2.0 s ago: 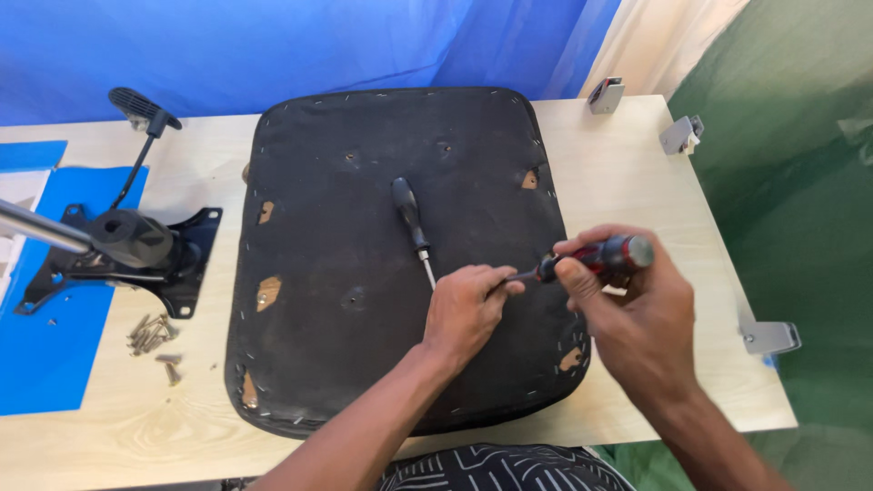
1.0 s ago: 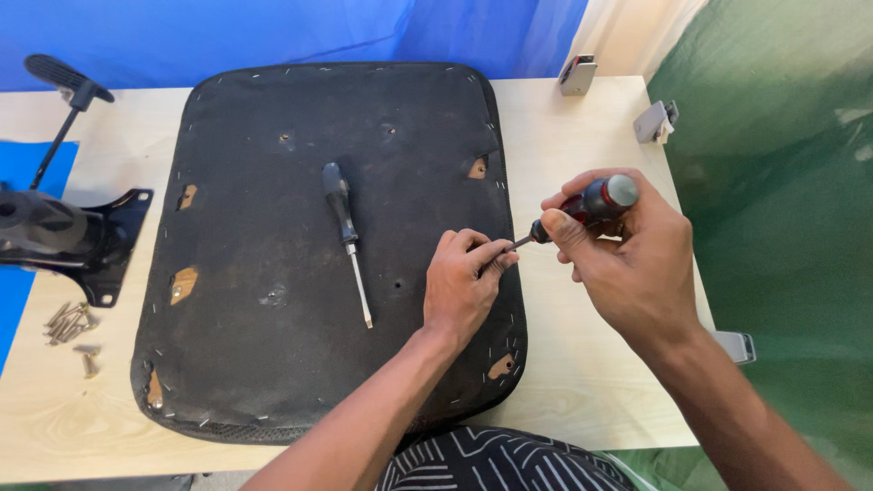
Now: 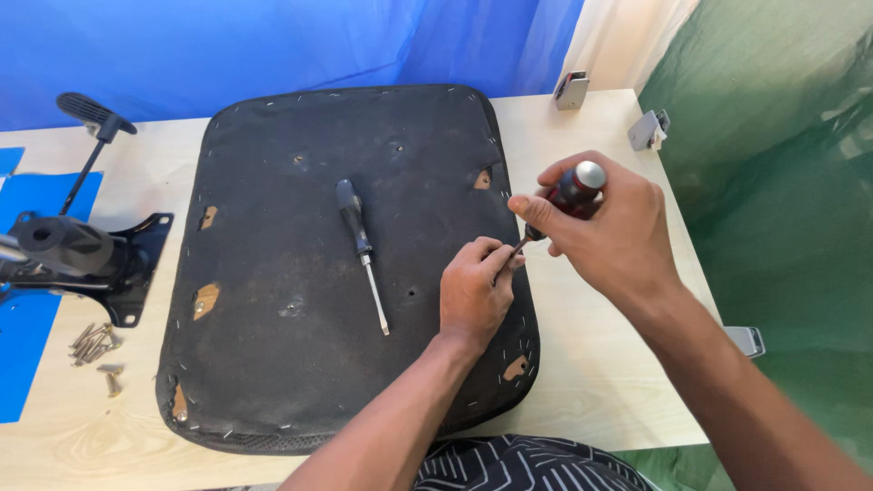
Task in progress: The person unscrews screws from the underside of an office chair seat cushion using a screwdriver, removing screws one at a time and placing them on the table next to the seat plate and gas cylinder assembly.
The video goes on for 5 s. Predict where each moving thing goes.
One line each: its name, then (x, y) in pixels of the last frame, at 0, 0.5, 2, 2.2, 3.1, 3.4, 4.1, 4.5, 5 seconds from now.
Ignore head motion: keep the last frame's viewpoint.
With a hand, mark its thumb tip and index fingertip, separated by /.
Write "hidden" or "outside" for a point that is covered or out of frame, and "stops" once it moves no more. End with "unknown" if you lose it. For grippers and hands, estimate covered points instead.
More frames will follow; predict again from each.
red and black screwdriver: (557, 205) (519, 196) (527, 199) (529, 193) stops
right hand: (517, 205)/(547, 191) (496, 200)/(533, 172) (516, 210)/(521, 166) (522, 205)/(521, 164) (511, 186)/(537, 151) (514, 188)/(549, 157) (500, 201)/(544, 165) (524, 200)/(534, 151) (498, 204)/(518, 173)

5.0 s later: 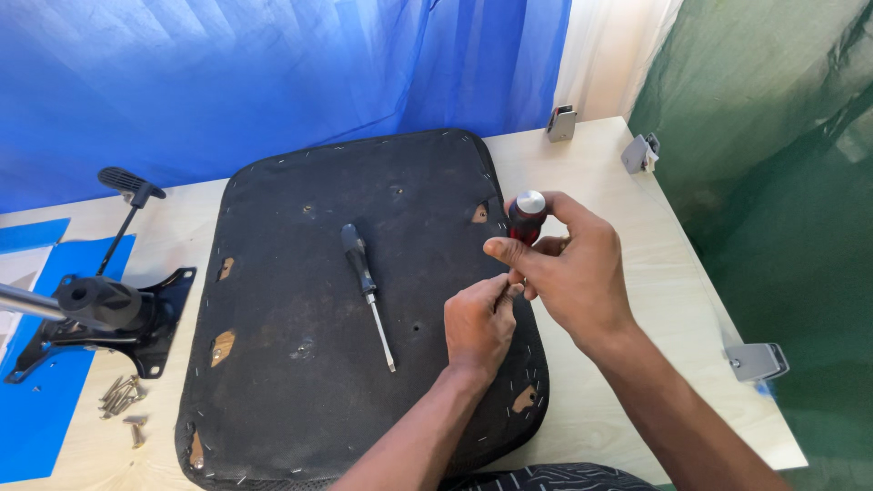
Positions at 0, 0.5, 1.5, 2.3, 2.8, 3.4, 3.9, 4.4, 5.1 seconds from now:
red and black screwdriver: (522, 233) (523, 242) (508, 240) (530, 226) (530, 227) (508, 243) (509, 231) (516, 247) (509, 243)
left hand: (516, 287)/(518, 277) (515, 287)/(513, 281) (517, 280)/(511, 297) (512, 286)/(509, 293) (524, 285)/(516, 283) (517, 290)/(504, 291) (508, 288)/(506, 293) (514, 287)/(505, 289) (512, 292)/(510, 296)
right hand: (490, 245)/(510, 217) (486, 258)/(508, 198) (500, 260)/(492, 219) (519, 240)/(512, 207) (502, 235)/(530, 211) (485, 257)/(525, 218) (502, 246)/(507, 204) (472, 258)/(518, 223) (499, 258)/(513, 202)

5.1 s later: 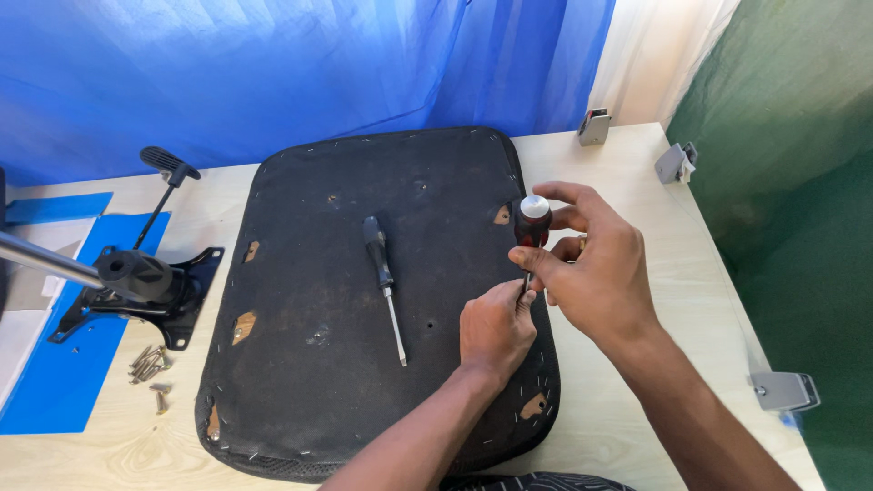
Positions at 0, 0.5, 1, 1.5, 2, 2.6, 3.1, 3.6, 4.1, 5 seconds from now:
red and black screwdriver: (531, 240) (550, 242) (535, 240) (529, 246) (526, 241) (524, 245) (530, 251) (547, 235) (530, 226) (532, 228)
left hand: (530, 290)/(528, 294) (527, 290)/(530, 295) (533, 287)/(524, 288) (520, 297)/(530, 289) (532, 290)/(525, 295) (524, 300)/(519, 293) (522, 290)/(522, 285) (524, 287)/(529, 279) stops
right hand: (519, 255)/(537, 199) (522, 255)/(529, 232) (519, 257)/(531, 231) (510, 266)/(503, 243) (495, 253)/(516, 220) (510, 261)/(508, 233) (507, 260)/(535, 241) (529, 239)/(581, 174) (514, 231)/(522, 179) (517, 232)/(532, 177)

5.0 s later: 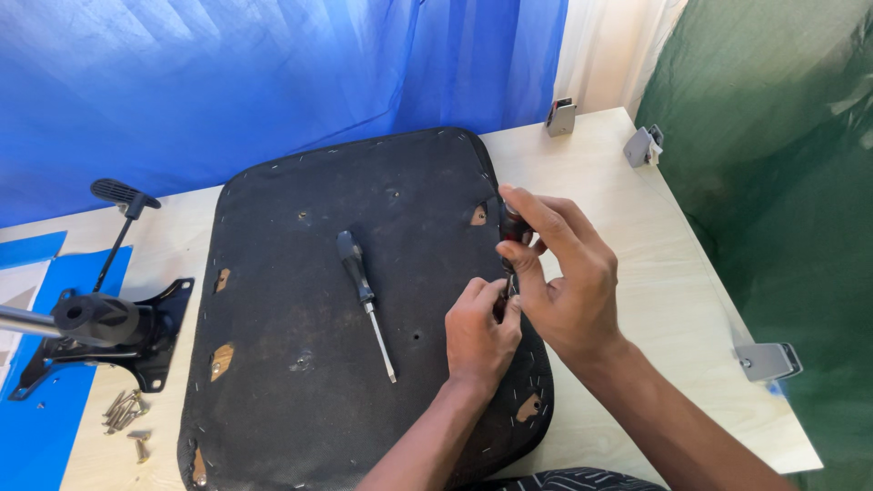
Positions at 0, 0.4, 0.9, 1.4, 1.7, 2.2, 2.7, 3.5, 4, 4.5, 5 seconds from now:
red and black screwdriver: (513, 235) (519, 240) (514, 241) (526, 237) (529, 255) (512, 250) (513, 239) (509, 240) (500, 249) (504, 251) (492, 250)
left hand: (517, 296)/(511, 284) (513, 298)/(510, 286) (485, 296)/(470, 267) (492, 316)/(506, 291) (509, 315)/(507, 296) (509, 308)/(504, 295) stops
right hand: (498, 243)/(509, 186) (503, 258)/(518, 190) (494, 252)/(512, 180) (521, 248)/(532, 184) (505, 256)/(528, 195) (501, 259)/(500, 200) (510, 253)/(513, 172) (510, 256)/(504, 178) (480, 258)/(490, 192) (494, 267)/(501, 204) (484, 266)/(479, 200)

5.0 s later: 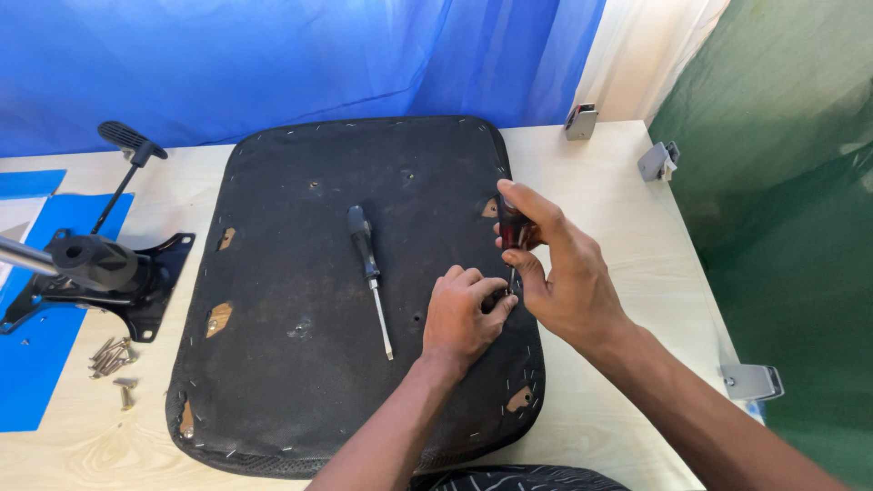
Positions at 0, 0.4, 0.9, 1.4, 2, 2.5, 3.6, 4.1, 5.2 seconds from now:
red and black screwdriver: (513, 236) (515, 237) (534, 223) (526, 229) (527, 234) (529, 223) (518, 240) (528, 234) (519, 238)
right hand: (501, 251)/(508, 184) (498, 254)/(518, 180) (504, 235)/(555, 160) (498, 242)/(536, 178) (501, 251)/(538, 184) (519, 234)/(541, 168) (499, 254)/(523, 190) (520, 245)/(546, 180) (518, 257)/(524, 192)

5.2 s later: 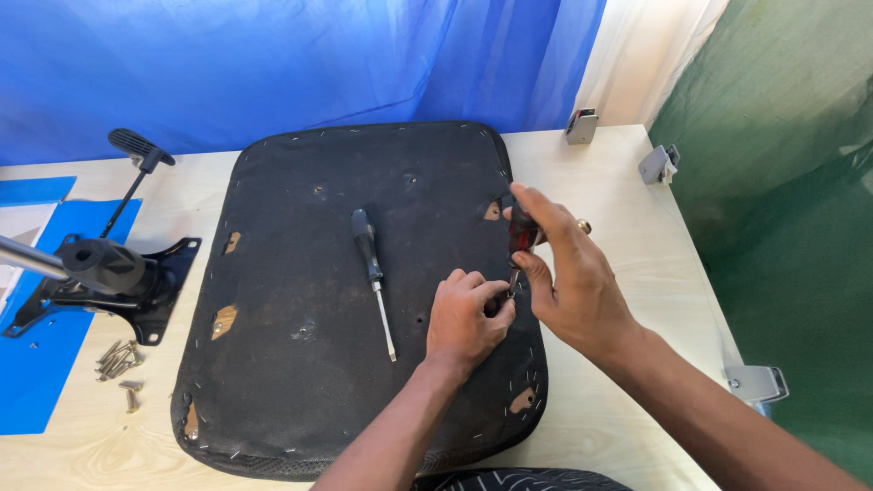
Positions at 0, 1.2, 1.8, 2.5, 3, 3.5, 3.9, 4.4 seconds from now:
red and black screwdriver: (521, 239) (525, 236) (527, 232) (527, 236) (527, 232) (526, 236) (524, 239) (542, 237)
right hand: (520, 258)/(525, 193) (502, 250)/(520, 178) (516, 246)/(527, 174) (510, 253)/(534, 180) (521, 249)/(541, 175) (505, 257)/(541, 191) (508, 252)/(530, 185) (523, 243)/(557, 183)

